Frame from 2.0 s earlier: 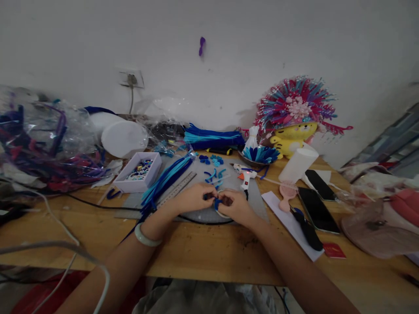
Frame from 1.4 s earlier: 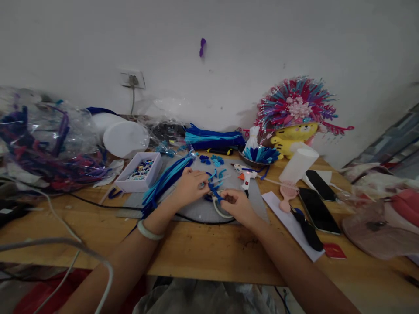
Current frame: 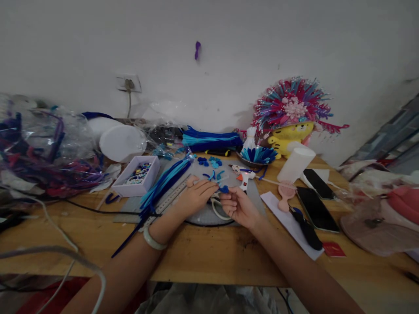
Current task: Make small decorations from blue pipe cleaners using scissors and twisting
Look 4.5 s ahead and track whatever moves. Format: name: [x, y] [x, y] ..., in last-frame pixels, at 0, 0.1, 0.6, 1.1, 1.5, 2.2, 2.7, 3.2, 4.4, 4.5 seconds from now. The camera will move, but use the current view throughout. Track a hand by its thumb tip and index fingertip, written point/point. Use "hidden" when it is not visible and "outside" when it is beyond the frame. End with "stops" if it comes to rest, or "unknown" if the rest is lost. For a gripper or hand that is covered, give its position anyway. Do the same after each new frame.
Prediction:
left hand: [210, 192]/[218, 189] [211, 194]/[218, 192] [213, 201]/[222, 203] [217, 188]/[214, 194] [220, 192]/[217, 195] [217, 190]/[221, 189] [217, 191]/[219, 188] [215, 194]/[221, 194] [215, 189]/[216, 186] [216, 190]/[217, 186]
right hand: [226, 190]/[231, 194] [226, 191]/[231, 195] [226, 192]/[230, 196] [227, 190]/[231, 194] [223, 196]/[224, 197] [222, 192]/[219, 193] [224, 193]/[220, 190] [226, 194]/[220, 197] stops

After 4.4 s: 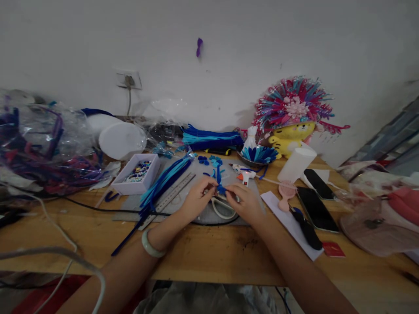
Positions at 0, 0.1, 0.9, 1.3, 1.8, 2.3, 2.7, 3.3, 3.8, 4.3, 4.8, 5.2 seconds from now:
folded blue pipe cleaner decoration: [221, 189] [220, 188] [221, 192] [220, 198] [221, 199] [221, 193] [220, 196] [221, 191] [222, 192] [223, 196] [220, 190] [219, 189]
left hand: [216, 189]/[216, 186] [216, 189]/[218, 185] [217, 195]/[216, 193] [217, 200]/[217, 198] [218, 200]/[220, 199] [220, 191]/[218, 192] [220, 197]/[219, 196] [216, 193]/[219, 189] [217, 195]/[220, 193] [218, 200]/[219, 200] [218, 191]/[215, 191] [218, 189]/[215, 190]
right hand: [227, 193]/[222, 193] [226, 194]/[222, 194] [226, 192]/[221, 192] [225, 194]/[219, 192] [224, 196]/[223, 196] [226, 192]/[226, 193] [224, 194]/[224, 195] [225, 191]/[225, 192] [227, 192]/[225, 192] [223, 195]/[224, 202] [222, 195]/[219, 199] [219, 195]/[217, 200]

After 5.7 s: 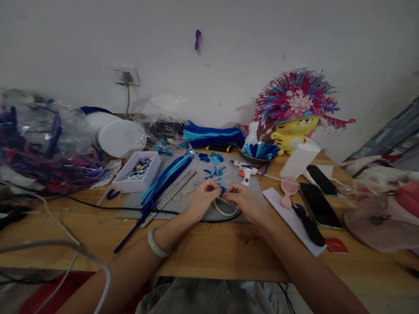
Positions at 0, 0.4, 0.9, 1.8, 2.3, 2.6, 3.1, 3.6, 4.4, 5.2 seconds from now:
right hand: [223, 196]/[227, 198] [226, 189]/[227, 190] [225, 193]/[227, 201] [226, 189]/[224, 185] [226, 187]/[226, 187] [225, 191]/[227, 191] [228, 187]/[229, 190] [225, 190]/[224, 189] [226, 189]/[229, 197] [226, 189]/[227, 195]

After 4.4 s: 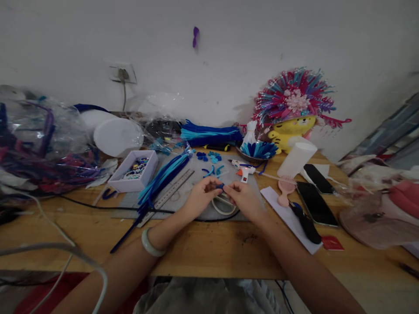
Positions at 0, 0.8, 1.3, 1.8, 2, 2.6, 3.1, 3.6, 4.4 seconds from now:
left hand: [222, 191]/[220, 185] [222, 191]/[220, 184] [219, 187]/[219, 182] [221, 190]/[223, 192] [220, 191]/[220, 196] [222, 193]/[221, 196] [221, 196]/[222, 200] [223, 190]/[221, 194] [220, 190]/[218, 197]
right hand: [224, 188]/[227, 195] [224, 188]/[225, 194] [223, 185]/[224, 187] [224, 185]/[222, 185] [221, 187]/[220, 187] [223, 186]/[223, 187] [222, 187]/[221, 188] [223, 187]/[220, 183] [222, 191]/[217, 188]

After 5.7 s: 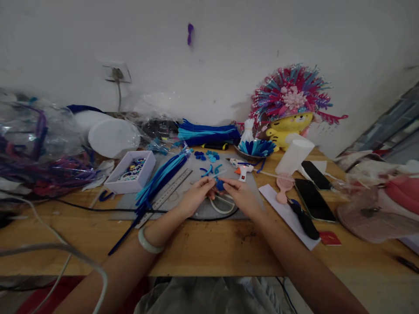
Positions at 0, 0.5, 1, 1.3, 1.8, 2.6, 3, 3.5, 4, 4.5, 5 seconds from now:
folded blue pipe cleaner decoration: [219, 185] [219, 186] [221, 187] [218, 190] [219, 185] [220, 185] [218, 195] [219, 188] [221, 185] [219, 187] [220, 181]
left hand: [217, 182]/[217, 186] [220, 186]/[217, 183] [221, 192]/[220, 189] [218, 191]/[217, 190] [221, 190]/[218, 188] [220, 189]/[218, 189] [222, 190]/[220, 195] [221, 186]/[218, 189] [220, 186]/[219, 187] [221, 183]/[216, 189] [217, 185]/[218, 180]
right hand: [222, 185]/[215, 181] [222, 187]/[220, 188] [223, 188]/[229, 193] [221, 189]/[219, 192] [221, 186]/[225, 193] [221, 190]/[224, 196] [221, 193]/[221, 197] [219, 191]/[219, 194] [221, 190]/[220, 197] [218, 193]/[219, 194] [218, 187]/[220, 185]

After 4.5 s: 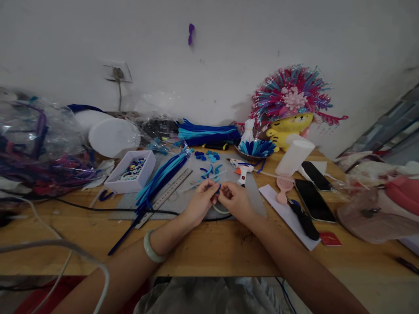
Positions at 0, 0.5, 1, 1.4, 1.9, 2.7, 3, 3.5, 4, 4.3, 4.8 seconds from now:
folded blue pipe cleaner decoration: [219, 188] [219, 181] [220, 183] [219, 204] [218, 185] [218, 185] [220, 196] [220, 184] [206, 170] [191, 170] [185, 167]
white-handled scissors: [220, 205] [220, 205] [220, 205] [220, 205] [220, 205] [220, 205] [220, 205] [220, 205] [218, 197] stops
left hand: [221, 184]/[216, 189] [217, 185]/[218, 180] [219, 189]/[222, 185] [220, 207]/[224, 202] [218, 186]/[217, 186] [219, 190]/[217, 189] [221, 200]/[217, 199] [220, 188]/[216, 187] [205, 175]/[201, 171] [191, 169]/[191, 169] [186, 166]/[183, 166]
right hand: [218, 193]/[219, 194] [218, 187]/[220, 185] [220, 187]/[223, 187] [220, 204]/[223, 201] [220, 187]/[220, 183] [221, 189]/[220, 188] [223, 201]/[222, 201] [225, 180]/[223, 184] [219, 204]/[221, 195] [224, 201]/[230, 203] [224, 183]/[211, 206]

